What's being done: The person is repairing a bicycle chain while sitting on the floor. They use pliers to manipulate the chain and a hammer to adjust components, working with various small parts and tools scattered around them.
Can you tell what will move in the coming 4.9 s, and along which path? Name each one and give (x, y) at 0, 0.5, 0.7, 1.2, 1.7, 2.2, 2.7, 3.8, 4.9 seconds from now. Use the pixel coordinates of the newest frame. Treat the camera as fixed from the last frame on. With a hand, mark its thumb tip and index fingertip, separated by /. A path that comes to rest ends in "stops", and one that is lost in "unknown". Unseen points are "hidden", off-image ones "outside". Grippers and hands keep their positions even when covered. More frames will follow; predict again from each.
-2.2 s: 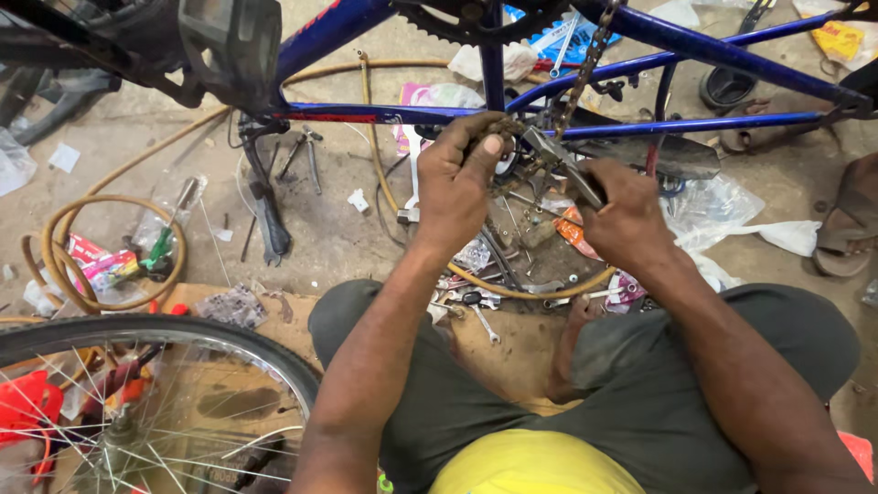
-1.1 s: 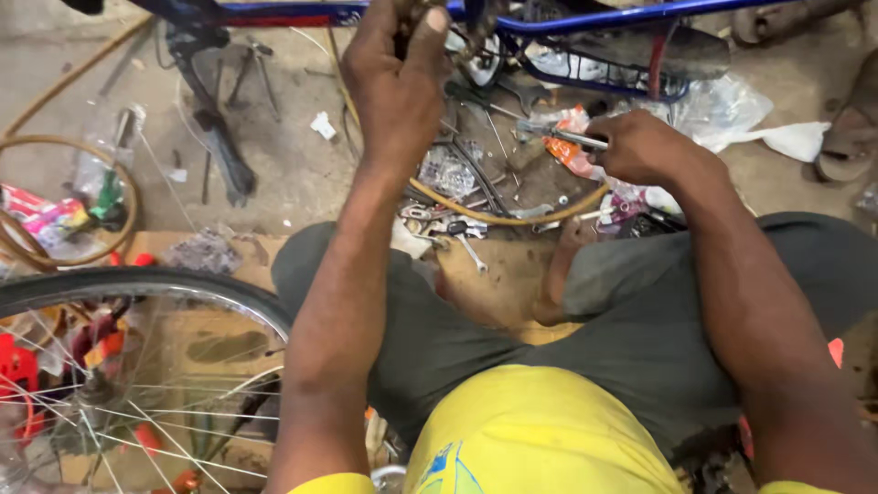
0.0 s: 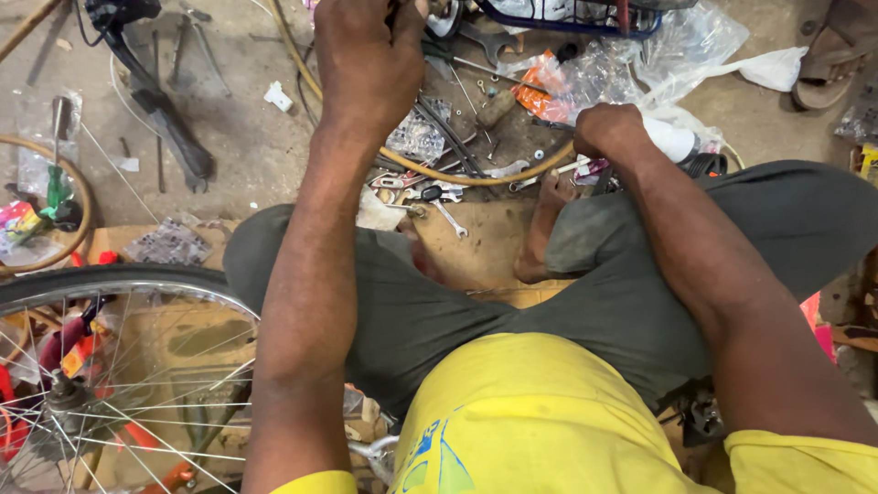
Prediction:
metal pliers: (565, 128) (571, 120) (566, 138) (502, 206) stops
bicycle chain: hidden hidden hidden (472, 19) (498, 51) (455, 54) (501, 60) (487, 57) hidden
left hand: (416, 0)/outside (430, 13)/(416, 11) (435, 11)/(416, 17) (456, 52)/(457, 18) (456, 102)/(449, 77) (441, 99)/(442, 92) (453, 111)/(457, 118) (458, 96)/(461, 105) outside
right hand: (588, 142)/(590, 138) (600, 139)/(601, 134) (596, 149)/(597, 142) (497, 74)/(492, 64) (462, 76)/(470, 96) (492, 85)/(485, 92) (462, 90)/(467, 114) (471, 91)/(479, 115) unknown

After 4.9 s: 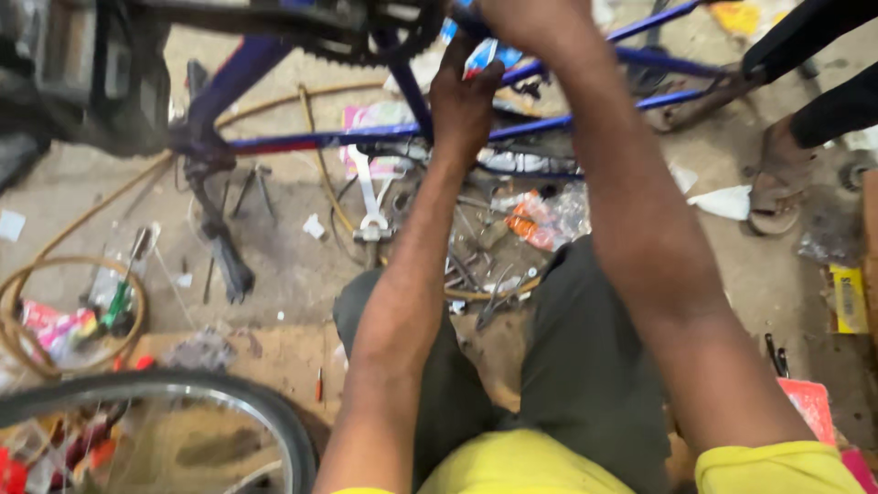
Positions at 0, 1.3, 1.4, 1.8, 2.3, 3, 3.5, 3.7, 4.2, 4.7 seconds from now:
bicycle chain: hidden (402, 232) (357, 231) (325, 247) (391, 241) (391, 239) (399, 231) (396, 229) (395, 233) (402, 235)
left hand: (498, 63)/(473, 23) (345, 135)/(348, 135) (278, 147)/(282, 149) (207, 135)/(217, 149) (461, 198)/(446, 199) (445, 202)/(447, 190) (490, 224)/(495, 236) (466, 210)/(478, 222) (467, 194)/(475, 196) (488, 208)/(495, 220)

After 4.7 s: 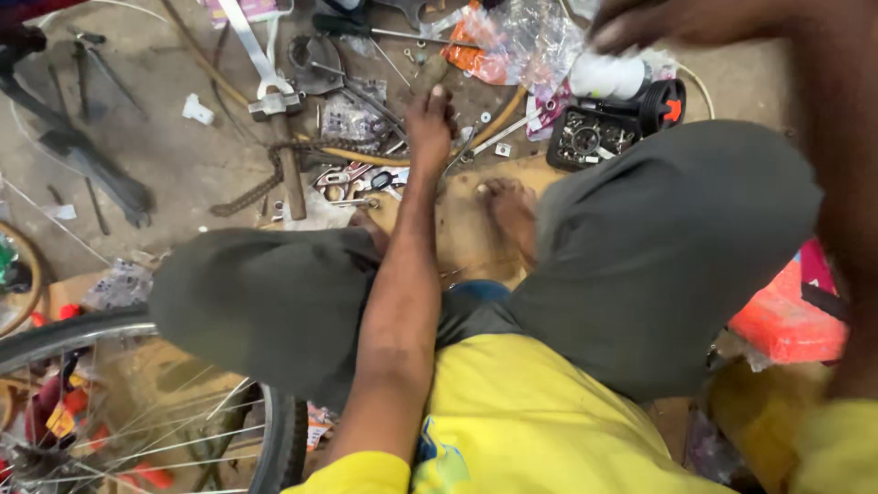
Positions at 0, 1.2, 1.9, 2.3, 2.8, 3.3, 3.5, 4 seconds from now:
bicycle chain: (336, 145) (298, 140) (318, 140) (313, 142) (313, 123) (306, 133) (310, 129) (320, 127)
left hand: (439, 86)/(451, 100) (434, 130)/(434, 127) (462, 129)/(461, 129) stops

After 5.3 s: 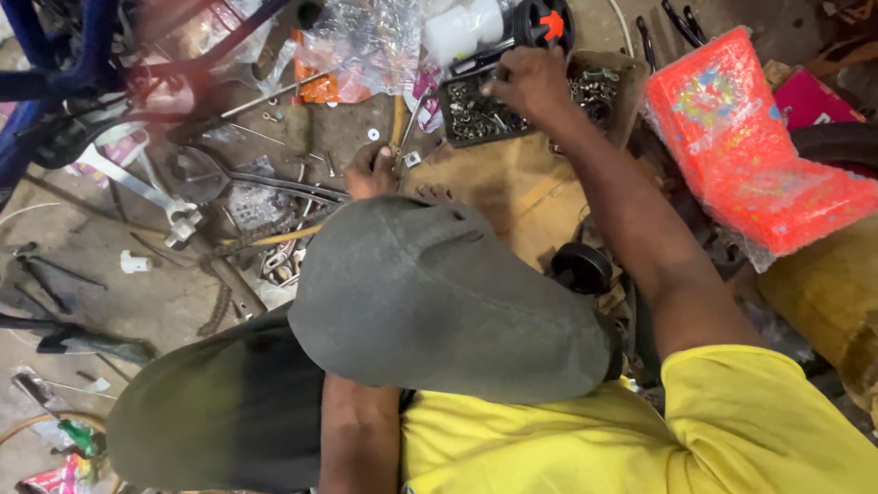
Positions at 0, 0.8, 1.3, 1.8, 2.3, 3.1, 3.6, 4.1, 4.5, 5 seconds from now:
bicycle chain: (243, 246) (243, 235) (249, 218) (273, 218) (285, 211) stops
black tray of small metal parts: (484, 110) (484, 110) (484, 110) (484, 110) (484, 110) (491, 86) (495, 98) (495, 103) (498, 104) (499, 113)
left hand: (382, 142)/(381, 138) (383, 144)/(383, 141) (386, 138)/(391, 135) (415, 106)/(414, 105) (452, 100)/(447, 85) (463, 119)/(454, 107) (462, 135)/(452, 115) (461, 135)/(448, 112) (460, 135)/(449, 114) (458, 134)/(453, 122)
right hand: (490, 90)/(507, 78) (532, 62)/(540, 54) (509, 93)/(509, 72) (558, 211)/(534, 198) (510, 107)/(492, 81) (505, 121)/(500, 88) (496, 177)/(487, 156) (491, 161)/(493, 116) (496, 156)/(496, 133) (521, 127)/(516, 113)

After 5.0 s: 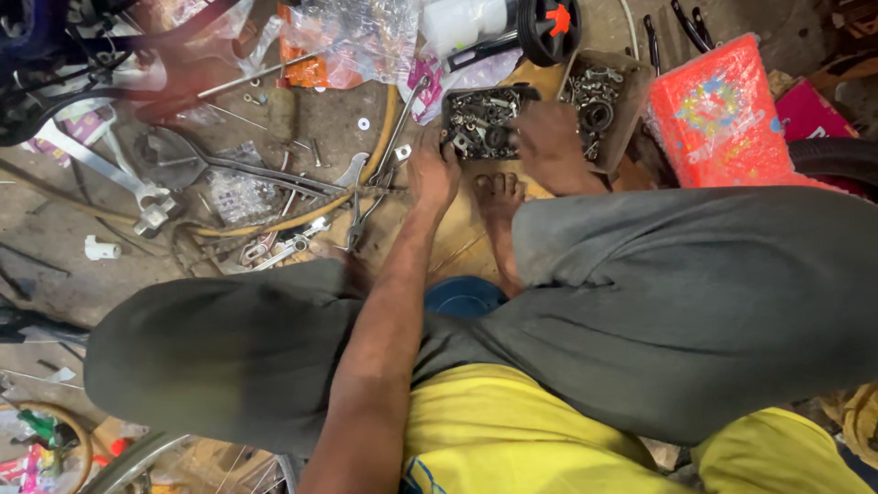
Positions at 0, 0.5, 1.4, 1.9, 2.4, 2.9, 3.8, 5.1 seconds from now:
right hand: (514, 142)/(510, 127) (516, 137)/(522, 128) (548, 103)/(539, 94) (519, 146)/(516, 142) (514, 121)/(519, 115) (550, 123)/(547, 110) (526, 149)/(522, 136) (531, 131)/(522, 113)

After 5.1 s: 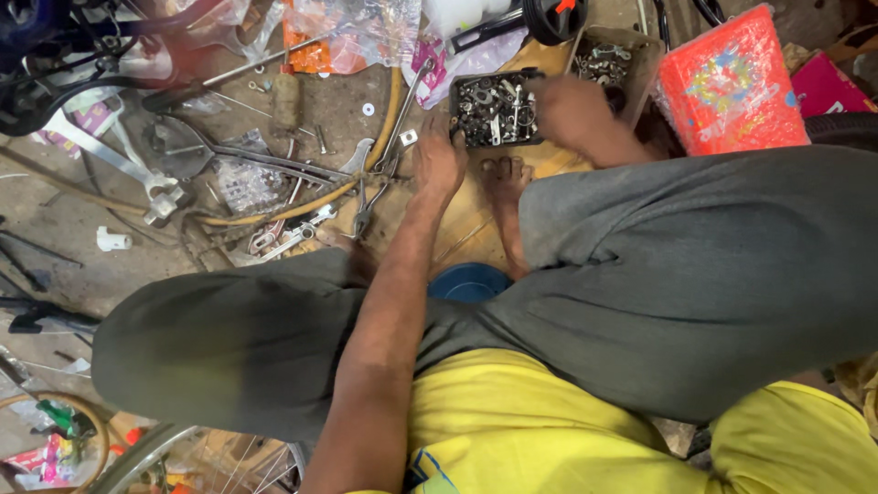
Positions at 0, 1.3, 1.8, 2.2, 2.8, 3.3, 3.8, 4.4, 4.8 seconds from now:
right hand: (535, 109)/(526, 91) (518, 123)/(503, 108) (518, 115)/(514, 100) (547, 90)/(547, 80) (550, 83)/(544, 69) (534, 137)/(523, 123) (520, 128)/(512, 113) (545, 162)/(540, 145) (545, 174)/(537, 157)

